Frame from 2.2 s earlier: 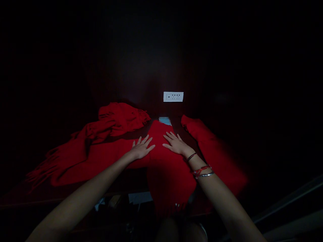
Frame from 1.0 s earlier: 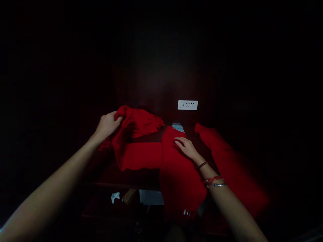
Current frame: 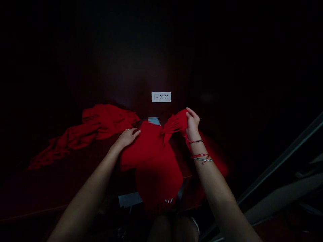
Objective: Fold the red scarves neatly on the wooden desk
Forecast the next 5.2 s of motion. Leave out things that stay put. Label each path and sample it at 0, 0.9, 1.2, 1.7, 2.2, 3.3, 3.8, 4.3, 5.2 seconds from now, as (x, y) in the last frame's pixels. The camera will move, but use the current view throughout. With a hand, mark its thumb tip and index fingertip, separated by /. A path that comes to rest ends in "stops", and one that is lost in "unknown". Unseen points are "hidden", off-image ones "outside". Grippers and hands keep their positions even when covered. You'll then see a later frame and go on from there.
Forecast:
red fringed scarf: (154, 155) (160, 151) (162, 152) (164, 155) (160, 159) (162, 155) (161, 155) (159, 160) (160, 160)
left hand: (140, 131)/(138, 129) (145, 136)/(145, 132) (145, 137)/(145, 133) (144, 136)/(144, 133) (142, 136)/(144, 135) (143, 135)/(144, 134) (148, 141)/(145, 132) (142, 139)/(142, 130) (147, 146)/(151, 139)
right hand: (189, 112)/(187, 106) (211, 109)/(208, 106) (187, 135)/(186, 129) (195, 114)/(191, 112) (159, 138)/(165, 135) (174, 127)/(175, 128) (165, 133)/(164, 125) (160, 154)/(158, 153) (164, 160)/(157, 151)

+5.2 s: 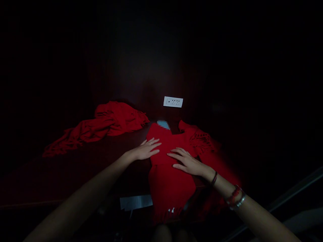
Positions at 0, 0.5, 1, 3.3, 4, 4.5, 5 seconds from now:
red fringed scarf: (168, 165) (170, 163) (168, 161) hidden (172, 155) (160, 153) (156, 153)
right hand: (175, 166)/(168, 155) (186, 144)/(185, 137) (199, 142)/(195, 139) unknown

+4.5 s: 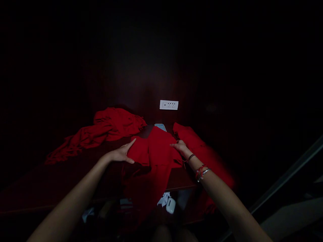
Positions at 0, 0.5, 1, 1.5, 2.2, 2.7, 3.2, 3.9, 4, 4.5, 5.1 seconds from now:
red fringed scarf: (156, 156) (153, 155) (155, 156) (162, 162) (160, 165) (163, 165) (160, 163) stops
left hand: (135, 151)/(135, 135) (133, 143)/(134, 134) (151, 160)/(147, 147) (159, 162)/(155, 150) (148, 168)/(148, 151) (153, 163)/(149, 147) (142, 129)/(136, 125) (133, 132)/(132, 124) (136, 134)/(136, 127) (146, 136)/(144, 126) (142, 135)/(150, 126)
right hand: (170, 145)/(173, 145) (166, 143)/(170, 137) (172, 166)/(172, 164) (174, 163)/(171, 166) (175, 173)/(173, 164) (178, 160)/(180, 151) (168, 160)/(166, 153) (170, 159)/(168, 152) (170, 159)/(168, 152) (170, 159)/(168, 152) (169, 161)/(165, 156)

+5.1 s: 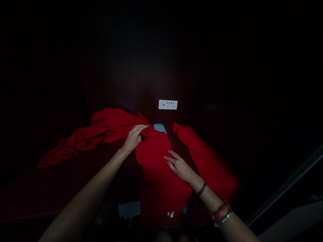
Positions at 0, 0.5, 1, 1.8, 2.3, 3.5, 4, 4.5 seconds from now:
red fringed scarf: (157, 163) (157, 162) (158, 166) (143, 167) (140, 166) (139, 167) (139, 165) (144, 160)
left hand: (140, 135)/(148, 126) (154, 141)/(154, 135) (129, 138)/(126, 127) (136, 143)/(134, 138) (122, 141)/(125, 134) (113, 160)/(118, 154) (97, 156)/(98, 155) (113, 164)/(116, 154)
right hand: (168, 162)/(164, 157) (168, 162)/(163, 156) (151, 155)/(156, 146) (184, 146)/(182, 140) (159, 145)/(160, 137) (156, 155)/(158, 147) (174, 143)/(178, 135) (184, 140)/(183, 141)

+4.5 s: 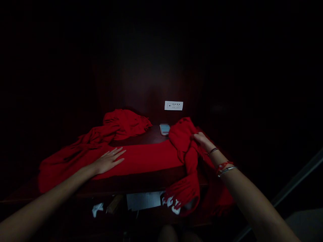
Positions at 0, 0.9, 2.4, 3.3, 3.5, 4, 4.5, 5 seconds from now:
red fringed scarf: (150, 157) (147, 157) (148, 152) (150, 149) (154, 148) (147, 150) (156, 150) (150, 149)
left hand: (123, 160)/(125, 151) (121, 158)/(123, 151) (133, 150)/(132, 142) (142, 147)/(143, 143) (158, 148)/(155, 140) (128, 156)/(127, 144) (158, 147)/(157, 142) (150, 141)/(148, 142)
right hand: (189, 140)/(188, 140) (179, 144)/(178, 144) (189, 140)/(189, 137) (182, 143)/(186, 134) (181, 145)/(179, 145) (200, 130)/(199, 130) (199, 132)/(195, 131) (160, 141)/(159, 134)

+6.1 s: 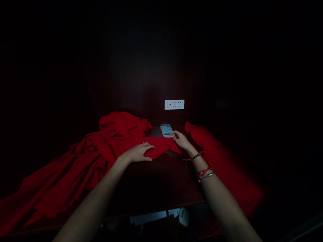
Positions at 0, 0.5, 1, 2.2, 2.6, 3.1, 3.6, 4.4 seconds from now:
red fringed scarf: (151, 146) (150, 145) (153, 143) (171, 152) (172, 150) (167, 161) (167, 157) (162, 148)
left hand: (149, 155)/(155, 147) (143, 144)/(149, 139) (144, 133)/(144, 133) (159, 131)/(160, 126) (168, 150)/(167, 143) (161, 147)/(160, 149) (164, 147)/(165, 148) (162, 160)/(168, 148)
right hand: (174, 139)/(170, 136) (158, 156)/(156, 148) (168, 134)/(167, 136) (223, 112)/(227, 112) (202, 118)/(203, 118) (171, 155)/(174, 161) (187, 138)/(188, 139) (188, 126)/(187, 125)

